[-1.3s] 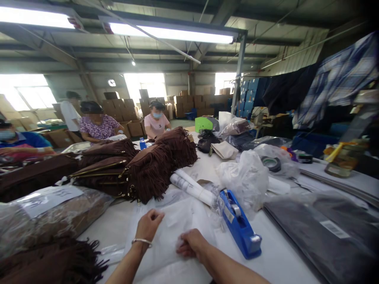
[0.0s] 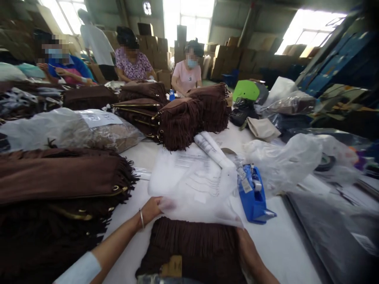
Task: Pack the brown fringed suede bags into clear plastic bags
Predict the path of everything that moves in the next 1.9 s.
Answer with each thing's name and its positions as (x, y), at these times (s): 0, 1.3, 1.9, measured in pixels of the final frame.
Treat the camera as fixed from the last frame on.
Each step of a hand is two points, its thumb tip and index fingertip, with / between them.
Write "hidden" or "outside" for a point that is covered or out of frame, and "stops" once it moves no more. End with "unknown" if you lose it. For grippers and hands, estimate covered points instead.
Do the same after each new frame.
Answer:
clear plastic bag: (198, 197) outside (203, 255)
brown fringed suede bag: (192, 251) outside outside
left hand: (173, 204)/(174, 202) outside (95, 253)/(116, 210)
right hand: (234, 220)/(228, 217) outside (319, 243)/(281, 204)

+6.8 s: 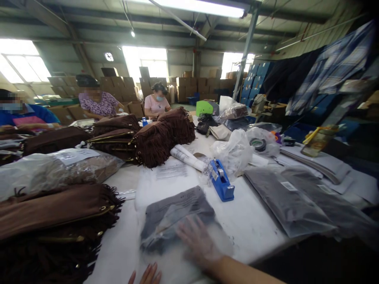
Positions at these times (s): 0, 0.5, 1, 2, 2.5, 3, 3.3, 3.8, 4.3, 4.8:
clear plastic bag: (178, 229) (180, 241) (183, 227) (184, 229) (182, 230) (180, 231) (181, 237) (179, 239) (180, 239) (161, 241)
brown fringed suede bag: (176, 217) (181, 226) (184, 226) (185, 226) (183, 227) (181, 228) (180, 232) (177, 235) (179, 235) (163, 233)
piece of clear tape: hidden hidden hidden hidden (233, 186) (236, 191) (221, 208) (197, 214) (198, 225) (186, 235)
right hand: (186, 253)/(180, 232) outside/(204, 269) unknown

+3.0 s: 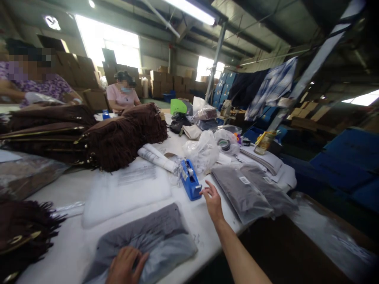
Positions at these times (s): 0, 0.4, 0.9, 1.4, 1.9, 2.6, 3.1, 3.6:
clear plastic bag: (142, 245) (142, 253) (140, 257) (141, 255) (108, 271) stops
brown fringed suede bag: (142, 242) (140, 249) (135, 254) (137, 253) (108, 263) stops
piece of clear tape: (203, 192) (188, 211) (162, 222) (162, 234) (143, 253) (145, 254) (147, 260) (143, 265)
left hand: (148, 257)/(141, 260) (146, 256)/(139, 265) (144, 257)/(139, 264) (144, 257)/(139, 265) (141, 268)/(141, 251) (139, 276)/(145, 265) (145, 274)/(148, 263) (136, 275)/(141, 278)
right hand: (204, 189)/(206, 180) (188, 211)/(188, 190) (161, 230)/(159, 213) (149, 224)/(157, 218) (160, 248)/(157, 232) (156, 251)/(155, 236) (155, 253)/(155, 237) (154, 260)/(155, 239)

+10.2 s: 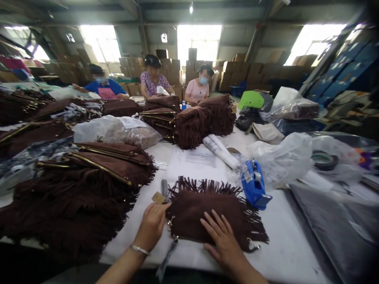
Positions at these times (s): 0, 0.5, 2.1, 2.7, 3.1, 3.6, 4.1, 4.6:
brown fringed suede bag: (210, 215) (208, 215) (208, 185) (209, 214) (210, 211) (209, 217) (214, 220) (216, 218)
small flat gray tool: (165, 188) (165, 188) hidden (164, 203) (154, 211) hidden hidden hidden
left hand: (164, 215)/(173, 206) (150, 200)/(155, 197) unknown
right hand: (211, 244)/(204, 225) (191, 233)/(187, 211) (238, 180)/(243, 169) (209, 218)/(211, 200) (169, 205)/(163, 199) (176, 256)/(171, 250) (187, 241)/(185, 219) (191, 263)/(187, 227)

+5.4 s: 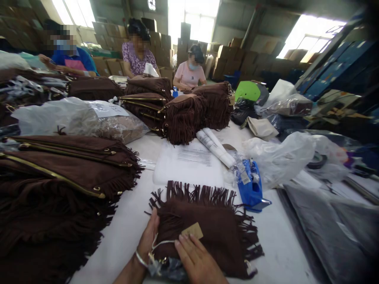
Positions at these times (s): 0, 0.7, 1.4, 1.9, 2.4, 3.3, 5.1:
brown fringed suede bag: (201, 233) (209, 227) (211, 229) (213, 229) (204, 228) (201, 209) hidden
left hand: (161, 211)/(171, 208) (191, 232)/(198, 215) (219, 257)/(245, 256) (223, 278)/(242, 278) (155, 205)/(156, 205) (190, 179)/(197, 191) unknown
right hand: (189, 257)/(177, 244) outside/(209, 272) (255, 275)/(238, 262) (266, 234)/(242, 214) (265, 228)/(247, 221) (221, 183)/(209, 193) (227, 183)/(228, 173)

